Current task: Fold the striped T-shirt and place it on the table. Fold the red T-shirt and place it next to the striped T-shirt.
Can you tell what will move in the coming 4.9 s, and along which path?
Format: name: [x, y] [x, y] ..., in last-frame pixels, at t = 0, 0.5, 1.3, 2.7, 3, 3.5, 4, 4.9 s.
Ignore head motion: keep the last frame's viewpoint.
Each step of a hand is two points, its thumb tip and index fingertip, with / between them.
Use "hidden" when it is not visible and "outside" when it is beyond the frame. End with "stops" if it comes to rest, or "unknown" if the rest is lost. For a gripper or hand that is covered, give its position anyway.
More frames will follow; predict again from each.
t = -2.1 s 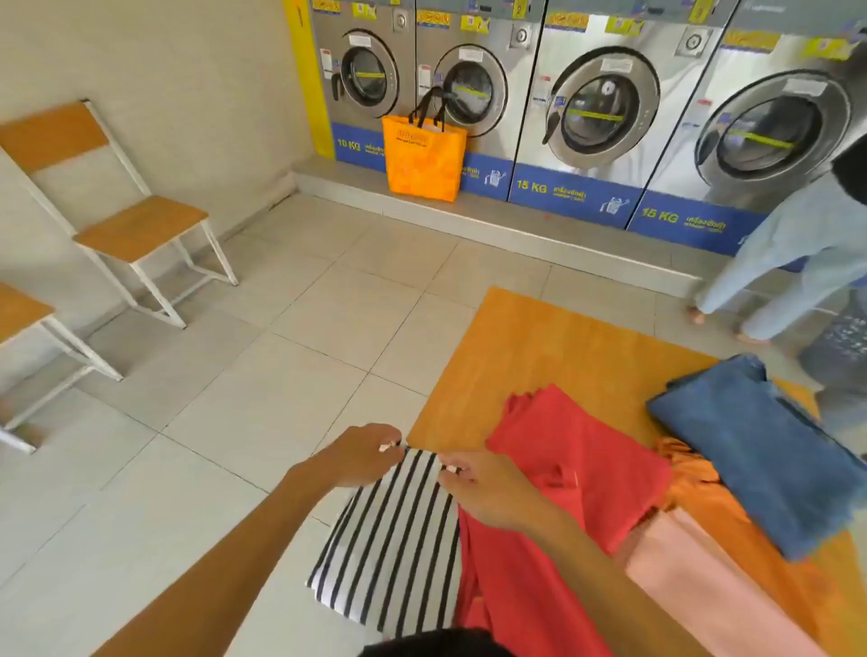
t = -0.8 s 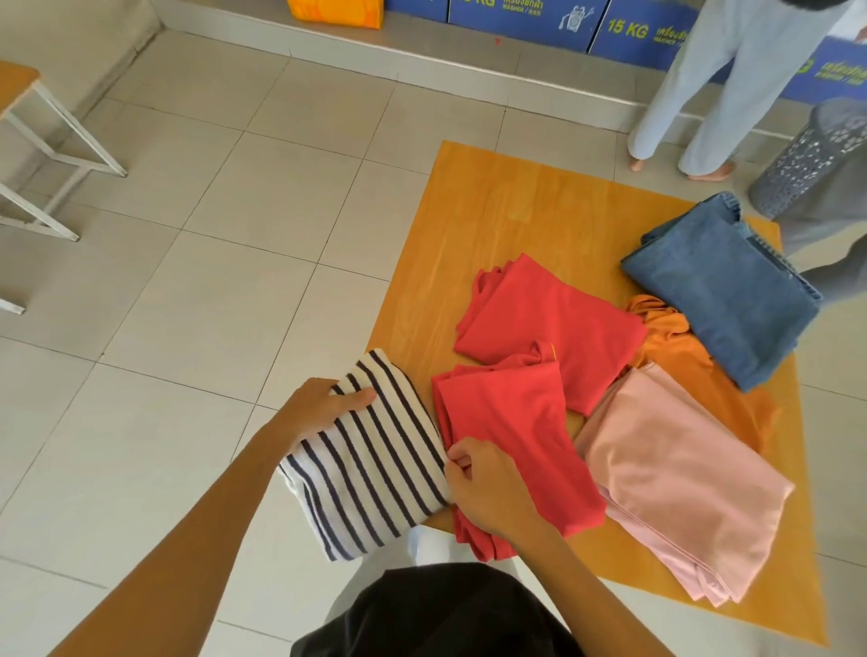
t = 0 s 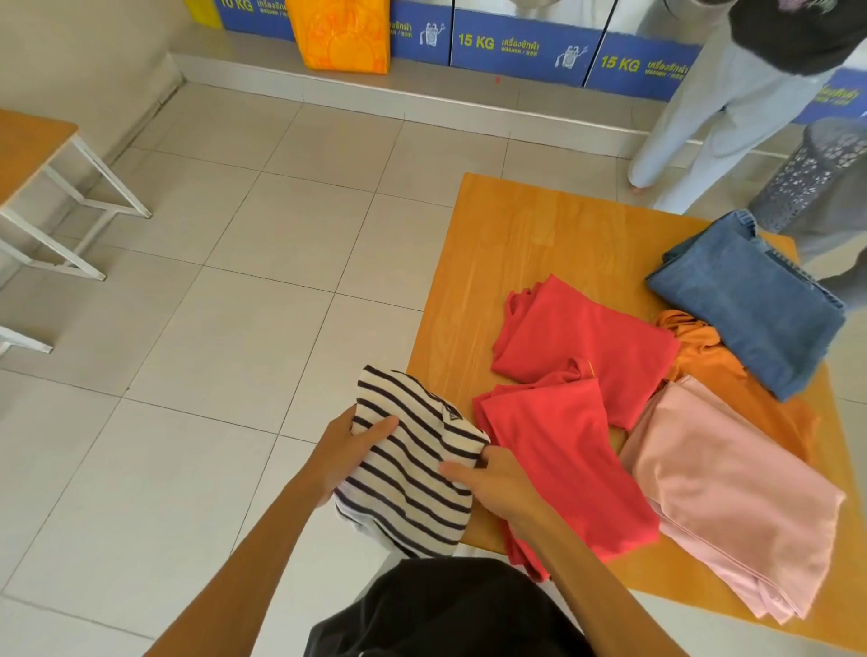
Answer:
black and white striped T-shirt: [410, 463] [440, 421] [511, 206] [515, 200] stops
plain red T-shirt: [585, 343] [585, 343] [585, 343] [591, 340] [590, 337] [522, 251] [504, 275] [504, 274]
red T-shirt with yellow trim: [566, 463] [566, 463] [566, 463] [566, 463] [566, 463] [566, 463] [566, 463] [547, 471]
left hand: [394, 412]/[365, 405] [405, 377]/[391, 380] [493, 190]/[467, 159] [554, 323]/[516, 312] [541, 329]/[524, 304] [470, 241]/[470, 213] [453, 268]/[451, 244] [562, 400]/[549, 367]
right hand: [439, 468]/[452, 454] [491, 379]/[493, 382] [563, 188]/[572, 165] [628, 385]/[651, 380] [611, 374]/[653, 356] [566, 270]/[583, 233] [541, 294]/[556, 269] [616, 472]/[626, 451]

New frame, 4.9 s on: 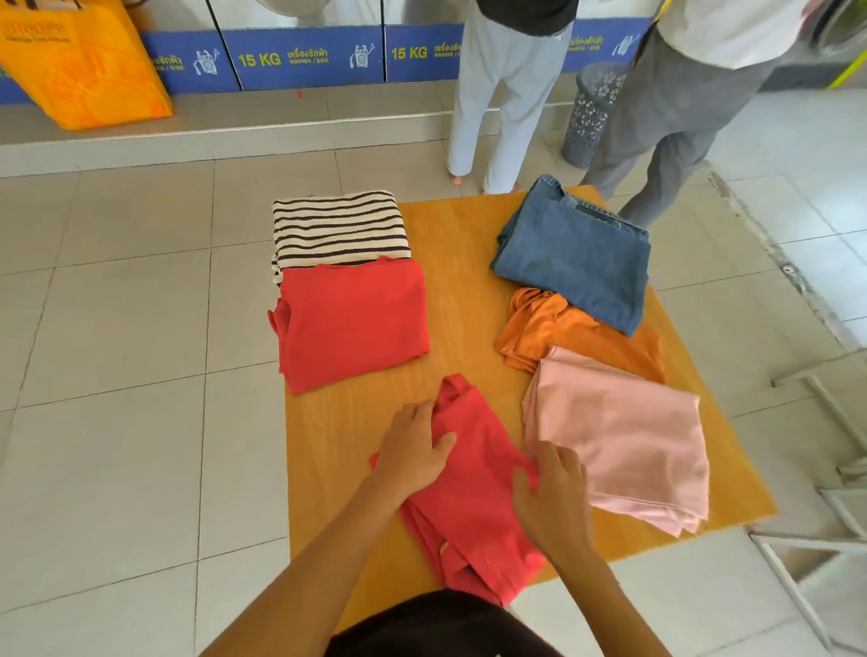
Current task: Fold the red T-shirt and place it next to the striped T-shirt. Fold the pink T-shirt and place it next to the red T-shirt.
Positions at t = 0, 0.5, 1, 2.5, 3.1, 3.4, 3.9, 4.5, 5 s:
red T-shirt with yellow trim: [471, 490] [469, 510] [464, 510] [372, 415] [377, 413] [379, 413] [369, 409] stops
pink T-shirt: [620, 436] [620, 436] [620, 436] [620, 436] [620, 436] [620, 436] [620, 436] [620, 436] [605, 443]
left hand: [454, 427]/[432, 394] [430, 465]/[409, 436] [423, 461]/[401, 437] [319, 411]/[308, 407] [327, 411]/[313, 411] [330, 425]/[299, 410] [448, 430]/[428, 396] [561, 421]/[547, 401] [576, 411]/[551, 412]
right hand: [523, 477]/[526, 451] [541, 512]/[590, 489] [495, 499]/[526, 494] [414, 367]/[416, 348] [425, 367]/[444, 355] [447, 385]/[458, 377] [497, 420]/[501, 401] [678, 435]/[674, 424] [678, 433]/[697, 416]

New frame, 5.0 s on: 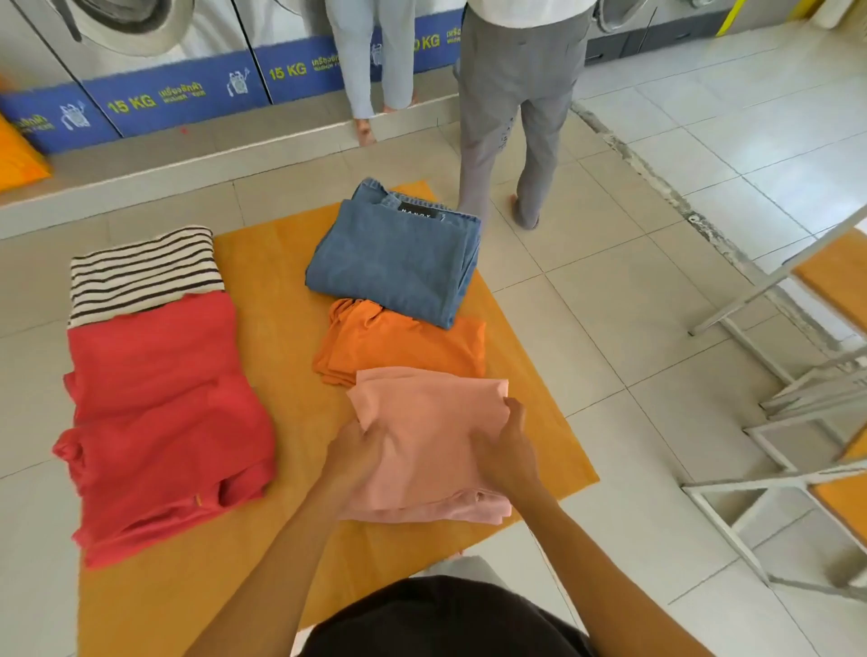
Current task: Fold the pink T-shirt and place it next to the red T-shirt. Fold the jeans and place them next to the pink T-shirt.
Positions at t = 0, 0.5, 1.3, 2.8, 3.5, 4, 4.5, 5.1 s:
pink T-shirt: [428, 443] [282, 522] [236, 575] [254, 587] stops
blue jeans: [396, 253] [396, 253] [396, 253] [396, 253] [393, 252] [278, 223] [283, 252] [284, 252]
left hand: [379, 419]/[371, 422] [191, 530]/[185, 511] [104, 610]/[98, 601] [313, 316]/[316, 303] [338, 252]/[326, 250] [226, 249]/[208, 249] [224, 285]/[214, 293] [359, 334]/[329, 327]
right hand: [479, 421]/[503, 399] [327, 479]/[327, 428] [243, 553]/[235, 523] [411, 323]/[418, 309] [422, 251]/[444, 254] [315, 206]/[318, 186] [345, 256]/[353, 238] [453, 353]/[483, 338]

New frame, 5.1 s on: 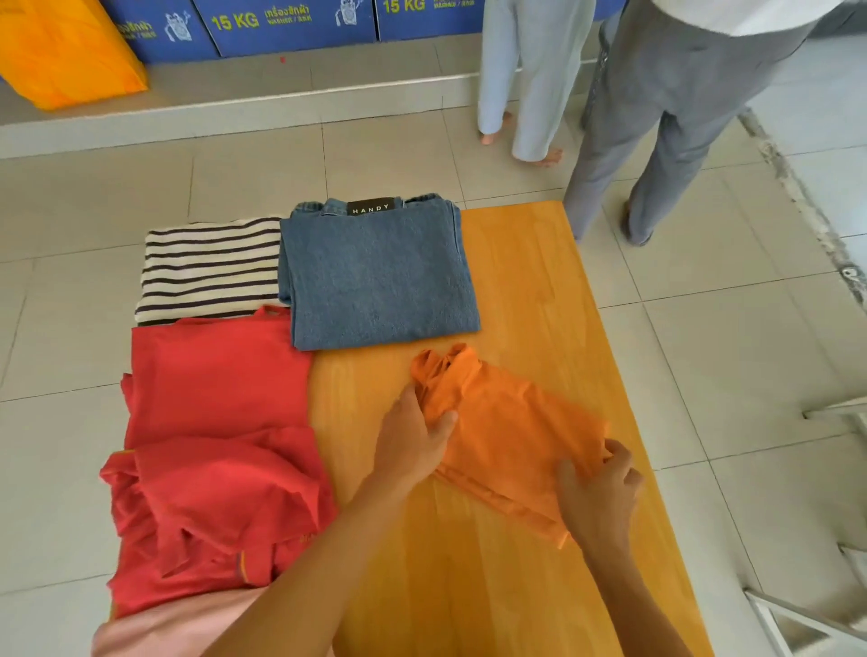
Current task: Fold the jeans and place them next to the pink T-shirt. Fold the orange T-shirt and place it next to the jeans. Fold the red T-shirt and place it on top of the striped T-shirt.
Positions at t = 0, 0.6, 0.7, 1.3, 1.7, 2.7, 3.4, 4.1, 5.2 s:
plain red T-shirt: [219, 379] [219, 379] [219, 379] [219, 379] [219, 379] [219, 379] [219, 379] [218, 374] [219, 275]
orange T-shirt: [509, 439] [399, 396] [389, 391] [400, 398] [402, 406] [409, 406] stops
left hand: [454, 410]/[415, 382] [317, 406]/[321, 394] [317, 413]/[318, 400] [329, 370]/[327, 383] [331, 405]/[310, 412] [126, 566]/[144, 539] [68, 526]/[88, 505] [171, 363]/[144, 379] [159, 273]/[165, 280]
right hand: [565, 463]/[605, 447] [471, 373]/[478, 335] [457, 371]/[459, 333] [467, 383]/[464, 349] [466, 381]/[470, 355] [285, 528]/[289, 512] [209, 513]/[215, 494] [259, 375]/[307, 367] [263, 258]/[287, 255]

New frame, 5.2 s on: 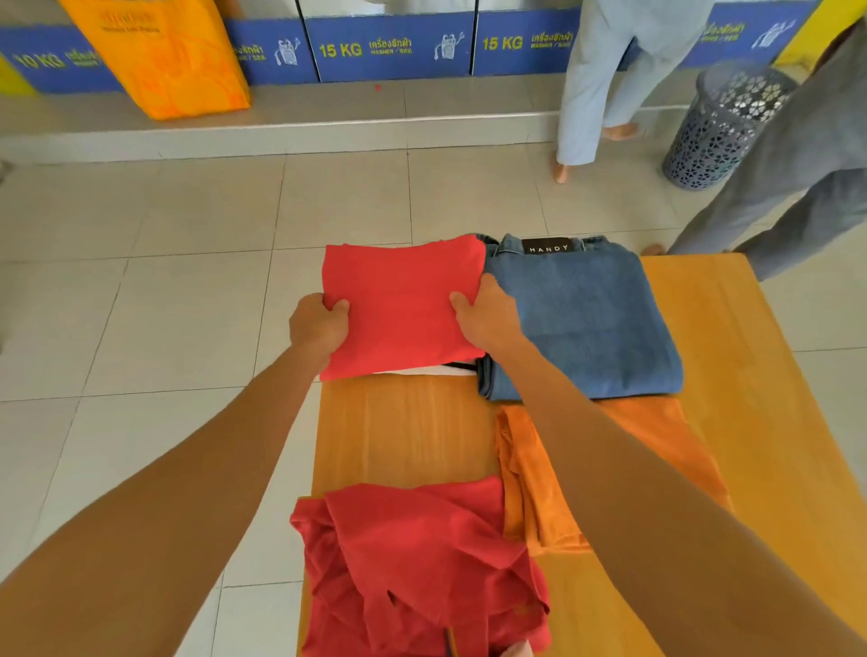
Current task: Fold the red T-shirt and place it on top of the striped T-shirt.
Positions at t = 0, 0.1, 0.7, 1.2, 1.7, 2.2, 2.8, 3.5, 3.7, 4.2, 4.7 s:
plain red T-shirt: [401, 306] [402, 306] [401, 303] [404, 286] stops
red T-shirt with yellow trim: [420, 569] [420, 569] [420, 569] [406, 578] [402, 568] [405, 594] [407, 596] [404, 597] [410, 589] [413, 559] [403, 353]
left hand: [344, 299]/[341, 306] [337, 292]/[337, 299] [325, 319]/[318, 313] [316, 555]/[286, 523] [346, 592]/[313, 568] [348, 594]/[359, 633] [377, 594]/[356, 646] [318, 598]/[308, 583] [340, 554]/[332, 567] [320, 481]/[335, 495] [308, 289]/[322, 324]
right hand: [456, 294]/[472, 291] [455, 293]/[473, 286] [456, 304]/[474, 290] [514, 564]/[511, 557] [393, 623]/[404, 585] [375, 614]/[369, 606] [468, 594]/[471, 557] [520, 611]/[514, 582] [498, 551]/[520, 555] [474, 507]/[478, 507] [470, 301]/[474, 335]

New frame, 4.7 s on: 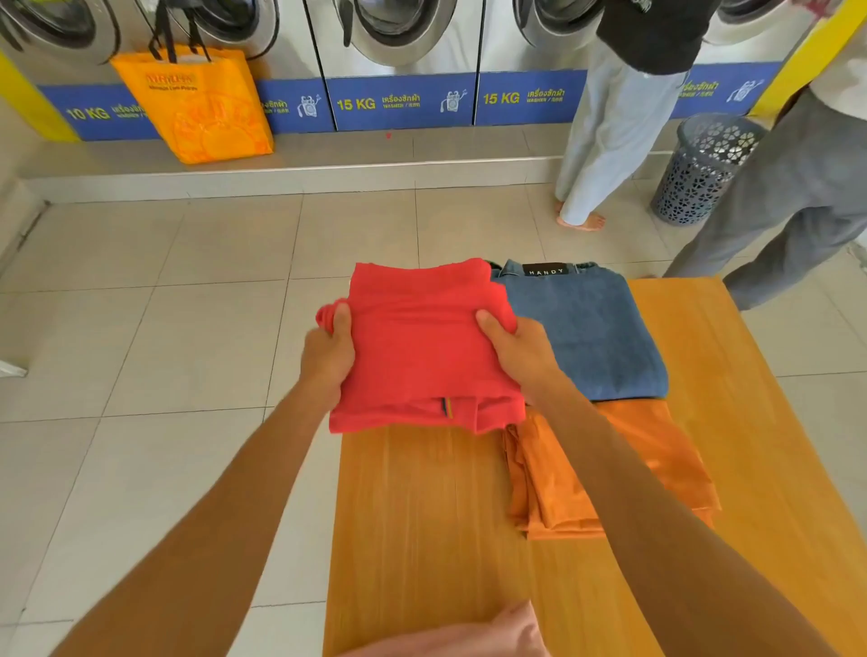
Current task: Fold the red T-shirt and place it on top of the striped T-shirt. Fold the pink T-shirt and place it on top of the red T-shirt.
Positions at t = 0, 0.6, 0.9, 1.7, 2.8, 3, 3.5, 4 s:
red T-shirt with yellow trim: [423, 355] [417, 309] stops
pink T-shirt: [461, 639] [461, 639] [461, 639] [461, 639] outside outside outside outside
left hand: [343, 300]/[351, 333] [357, 271]/[345, 297] [359, 295]/[346, 309] outside outside/[358, 654] outside [341, 645]/[327, 653] outside
right hand: [479, 310]/[483, 341] [464, 272]/[472, 288] [470, 285]/[485, 292] outside/[548, 635] outside/[540, 654] outside [549, 650]/outside [587, 644]/outside

